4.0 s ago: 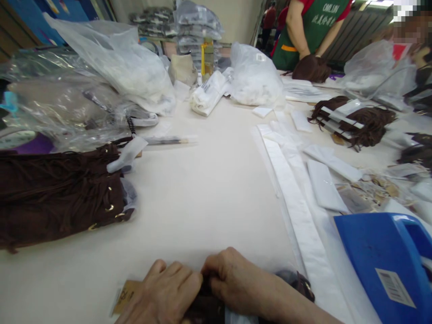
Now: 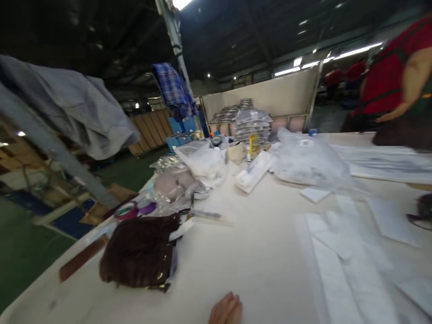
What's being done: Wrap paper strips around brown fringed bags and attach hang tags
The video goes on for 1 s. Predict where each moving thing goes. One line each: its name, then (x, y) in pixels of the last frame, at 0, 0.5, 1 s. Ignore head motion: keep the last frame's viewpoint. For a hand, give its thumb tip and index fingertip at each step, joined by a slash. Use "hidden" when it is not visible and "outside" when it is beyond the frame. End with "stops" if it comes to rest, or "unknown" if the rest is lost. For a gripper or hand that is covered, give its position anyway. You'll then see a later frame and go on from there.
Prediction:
brown fringed bag: (138, 250) (144, 254) outside

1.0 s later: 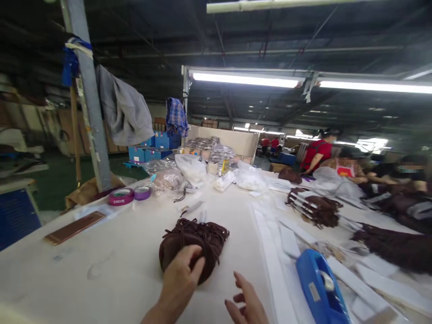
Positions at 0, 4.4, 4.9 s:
brown fringed bag: (192, 248) hidden (187, 271)

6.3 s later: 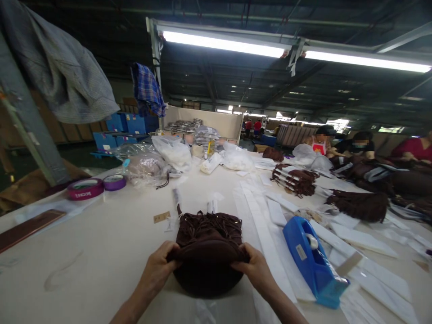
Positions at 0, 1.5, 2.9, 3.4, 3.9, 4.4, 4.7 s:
left hand: (178, 262)/(178, 257) (201, 255)/(195, 245) (192, 249)/(198, 254) (182, 252)/(180, 236) (180, 247)/(178, 243) (177, 254)/(172, 256) (176, 255)/(169, 253)
right hand: (233, 265)/(236, 259) (216, 251)/(223, 244) (238, 263)/(232, 266) (238, 260)/(239, 252) (239, 253)/(244, 255) (245, 269)/(250, 272) (244, 273)/(245, 274)

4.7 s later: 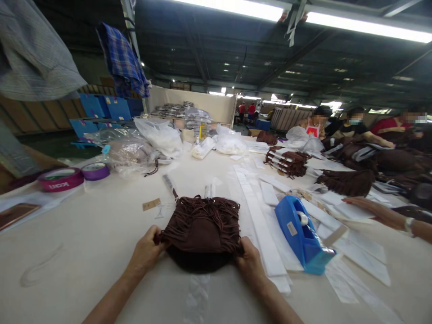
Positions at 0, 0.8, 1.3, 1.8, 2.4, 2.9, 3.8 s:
brown fringed bag: (203, 232) (204, 231) (202, 230) (202, 233) (202, 228) (204, 230) (209, 226)
left hand: (167, 240)/(160, 238) (200, 257)/(215, 243) (198, 260)/(211, 245) (199, 243)/(200, 223) (197, 243)/(200, 225) (167, 237)/(178, 226) (192, 204)/(195, 200)
right hand: (237, 251)/(238, 251) (242, 255)/(232, 242) (212, 247)/(205, 236) (236, 226)/(239, 219) (234, 210)/(238, 203) (198, 241)/(200, 229) (196, 243)/(201, 227)

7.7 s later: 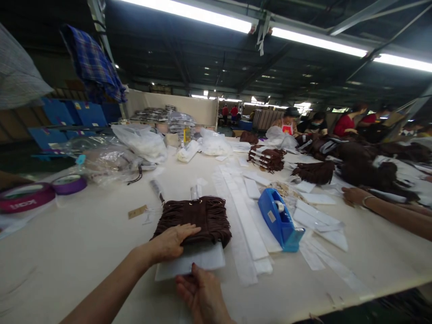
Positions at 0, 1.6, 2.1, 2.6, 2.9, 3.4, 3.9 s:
brown fringed bag: (192, 225) (190, 213) (194, 222) (194, 214) stops
white paper wrapping sheet: (190, 260) (192, 214) (194, 222) (200, 210) hidden hidden hidden
right hand: (194, 260)/(195, 268) (197, 211)/(189, 206) (194, 236)/(189, 224) (206, 208)/(200, 209) (202, 192)/(202, 193) (196, 193)/(198, 193) (192, 195)/(196, 196)

